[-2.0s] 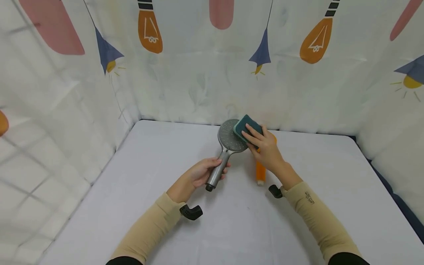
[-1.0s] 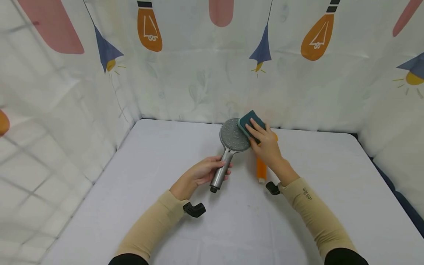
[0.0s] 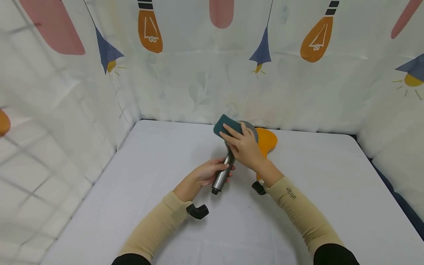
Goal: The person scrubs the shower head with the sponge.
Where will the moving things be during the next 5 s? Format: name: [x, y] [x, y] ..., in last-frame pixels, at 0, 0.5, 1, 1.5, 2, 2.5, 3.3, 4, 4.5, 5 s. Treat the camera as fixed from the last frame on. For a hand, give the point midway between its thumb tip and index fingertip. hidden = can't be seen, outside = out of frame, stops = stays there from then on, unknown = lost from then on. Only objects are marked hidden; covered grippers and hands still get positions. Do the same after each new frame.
teal scouring sponge: [228, 128] [234, 129] [233, 127] [249, 120] [232, 129] [242, 123] [266, 122] [260, 125] [260, 129] [259, 135]
right hand: [219, 137] [226, 136] [223, 136] [237, 127] [224, 137] [231, 130] [254, 126] [252, 128] [253, 131] [251, 139]

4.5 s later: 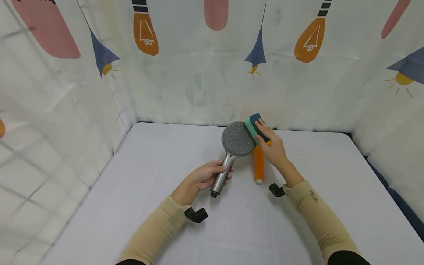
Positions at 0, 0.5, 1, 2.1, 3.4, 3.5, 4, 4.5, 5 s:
teal scouring sponge: [256, 129] [256, 134] [243, 147] [247, 151] [253, 149] [258, 145] [248, 151] stops
right hand: [250, 131] [248, 139] [236, 156] [243, 163] [249, 162] [252, 159] [243, 164] stops

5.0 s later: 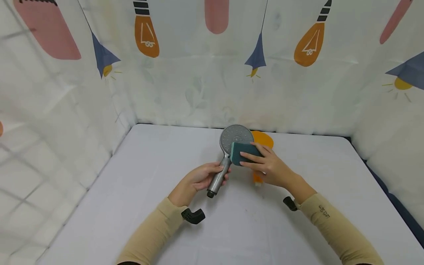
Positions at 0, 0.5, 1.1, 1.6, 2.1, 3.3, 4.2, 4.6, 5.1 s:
silver-gray shower head: [227, 158] [229, 157] [229, 158] [226, 158] [232, 161] [235, 165] [237, 167] stops
teal scouring sponge: [246, 154] [249, 155] [251, 156] [266, 147] [267, 139] [245, 142] [245, 137] [253, 131] [255, 131]
left hand: [220, 166] [221, 167] [222, 168] [219, 168] [223, 170] [227, 174] [229, 176] stops
right hand: [243, 167] [245, 168] [246, 169] [260, 161] [264, 146] [237, 154] [237, 150] [243, 143] [246, 143]

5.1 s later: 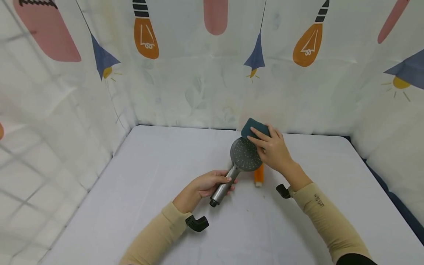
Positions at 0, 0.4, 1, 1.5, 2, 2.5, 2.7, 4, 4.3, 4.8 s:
silver-gray shower head: [237, 169] [236, 169] [236, 169] [235, 169] [230, 166] [226, 157] [224, 154] [206, 151] stops
teal scouring sponge: [255, 131] [251, 134] [257, 134] [256, 135] [238, 151] [244, 148] [247, 146] [257, 147] [257, 148] [255, 150]
left hand: [227, 178] [227, 178] [226, 178] [226, 178] [222, 175] [218, 168] [216, 165] [210, 159] [206, 156] [206, 156]
right hand: [246, 143] [242, 144] [247, 142] [246, 144] [232, 162] [238, 162] [240, 161] [250, 159] stops

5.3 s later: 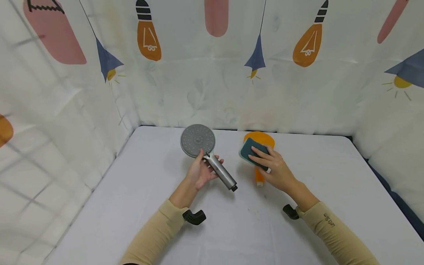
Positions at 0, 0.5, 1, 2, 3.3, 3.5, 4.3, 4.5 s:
teal scouring sponge: [254, 152] [237, 161] [237, 166] [231, 164] [236, 161] [235, 161] [231, 157] [234, 161]
right hand: [248, 164] [231, 173] [231, 181] [224, 176] [227, 173] [228, 171] [224, 169] [228, 174]

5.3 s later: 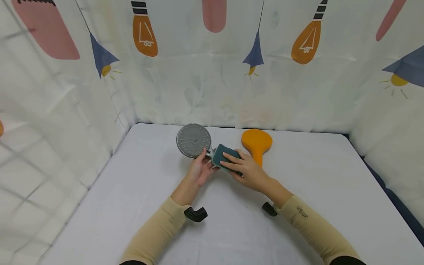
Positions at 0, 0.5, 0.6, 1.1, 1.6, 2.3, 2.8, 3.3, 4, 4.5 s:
teal scouring sponge: [227, 158] [237, 160] [232, 159] [233, 164] [228, 164] [229, 167] [232, 159] [239, 163] [236, 159] [234, 164]
left hand: [200, 148] [193, 144] [198, 146] [193, 143] [202, 147] [203, 149] [210, 151] [198, 146] [198, 144] [195, 144]
right hand: [219, 170] [229, 171] [226, 169] [227, 176] [222, 175] [222, 179] [227, 172] [233, 176] [231, 171] [229, 176]

